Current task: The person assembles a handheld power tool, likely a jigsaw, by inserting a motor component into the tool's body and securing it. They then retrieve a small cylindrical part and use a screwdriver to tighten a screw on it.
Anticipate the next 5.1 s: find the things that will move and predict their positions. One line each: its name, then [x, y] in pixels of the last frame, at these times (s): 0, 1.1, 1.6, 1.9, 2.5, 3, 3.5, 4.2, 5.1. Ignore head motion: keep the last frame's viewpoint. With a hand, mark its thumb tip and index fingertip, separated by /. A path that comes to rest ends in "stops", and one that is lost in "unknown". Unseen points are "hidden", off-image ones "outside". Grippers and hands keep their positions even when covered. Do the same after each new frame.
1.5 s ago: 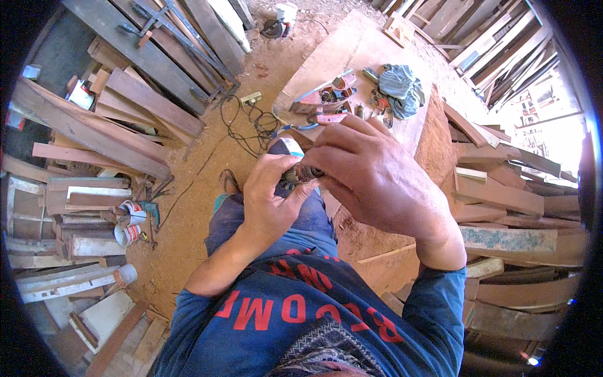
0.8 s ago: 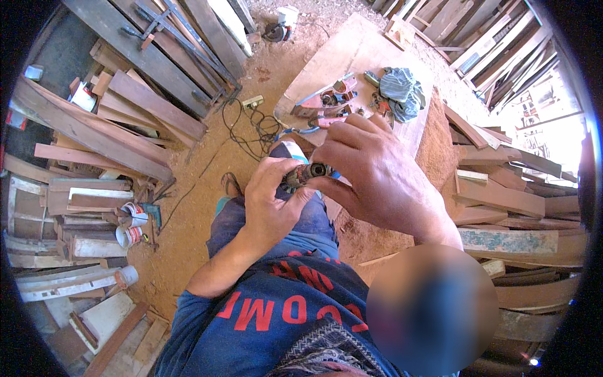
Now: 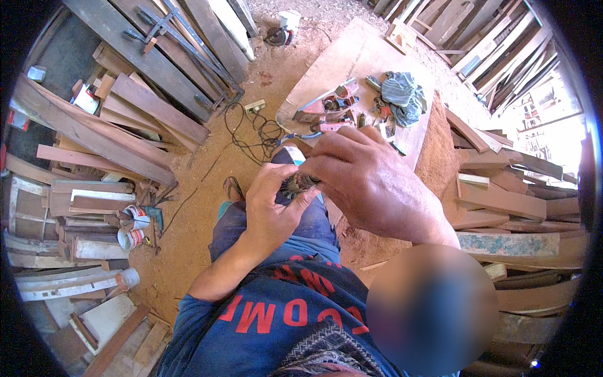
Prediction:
left hand: [310, 192]/[299, 169] [310, 193]/[298, 170] [309, 192]/[297, 169] [308, 192]/[297, 169] [307, 191]/[295, 169] [308, 192]/[296, 170] [308, 190]/[296, 169] [309, 191]/[296, 169] [298, 201]/[291, 180]
right hand: [318, 192]/[318, 168] [321, 195]/[321, 169] [317, 194]/[320, 170] [315, 194]/[318, 169] [326, 189]/[313, 163] [316, 194]/[325, 169] [315, 191]/[321, 168] [324, 192]/[320, 167] [311, 201]/[319, 185]

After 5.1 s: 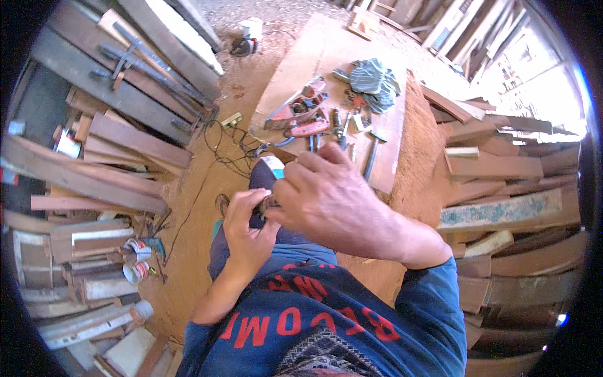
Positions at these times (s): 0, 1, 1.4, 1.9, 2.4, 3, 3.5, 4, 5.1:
metal motor armature with bearing: [266, 205] [276, 216] [277, 213] [274, 210] [272, 209] stops
left hand: [278, 212]/[265, 193] [289, 222]/[278, 202] [289, 220]/[277, 199] [286, 219]/[273, 198] [287, 215]/[274, 196] [285, 213]/[271, 194] [284, 214]/[271, 195] [283, 214]/[270, 194] [283, 214]/[267, 192]
right hand: [283, 214]/[288, 196] [297, 228]/[300, 211] [296, 225]/[298, 204] [297, 221]/[295, 203] [296, 219]/[296, 200] [296, 215]/[293, 197] [294, 218]/[296, 200] [293, 218]/[293, 198] [288, 217]/[289, 198]

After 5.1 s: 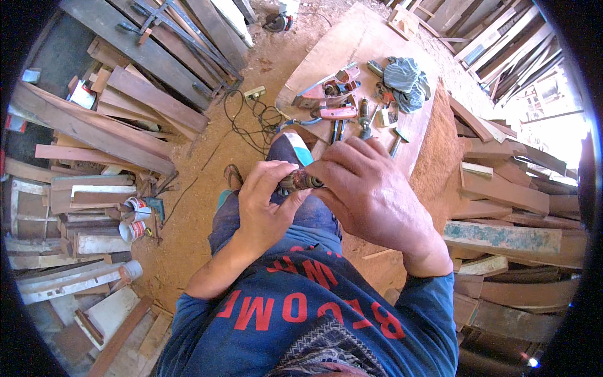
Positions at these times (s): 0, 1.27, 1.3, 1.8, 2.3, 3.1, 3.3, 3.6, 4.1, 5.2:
metal motor armature with bearing: [293, 182] [273, 173] [273, 173] [272, 173] [272, 173] [279, 175] stops
left hand: [303, 192]/[293, 167] [289, 177]/[271, 158] [288, 177]/[271, 158] [289, 177]/[269, 159] [288, 178]/[270, 159] [288, 180]/[275, 162] stops
right hand: [316, 196]/[321, 176] [317, 196]/[318, 174] [317, 196]/[317, 174] [316, 195]/[317, 175] [317, 194]/[318, 175] [313, 190]/[313, 165] [314, 188]/[313, 167] [312, 189]/[314, 165] [312, 187]/[316, 164] [318, 182]/[320, 162]

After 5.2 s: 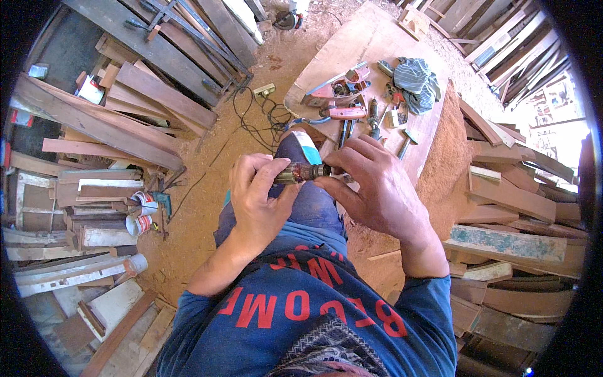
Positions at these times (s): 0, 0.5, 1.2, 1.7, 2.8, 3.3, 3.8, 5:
metal motor armature with bearing: [287, 175] [286, 174] [287, 175] [287, 177] [289, 182] [289, 179] [291, 179] [275, 155]
left hand: [294, 181]/[285, 161] [293, 182]/[283, 163] [296, 184]/[285, 163] [295, 184]/[285, 164] [295, 190]/[288, 169] [297, 190]/[289, 167] [300, 188]/[290, 167] [274, 159]/[274, 146]
right hand: [325, 184]/[328, 163] [323, 187]/[325, 165] [320, 190]/[327, 167] [323, 191]/[324, 168] [320, 195]/[323, 175] [321, 193]/[325, 174] [323, 194]/[325, 173] [345, 171]/[345, 150]

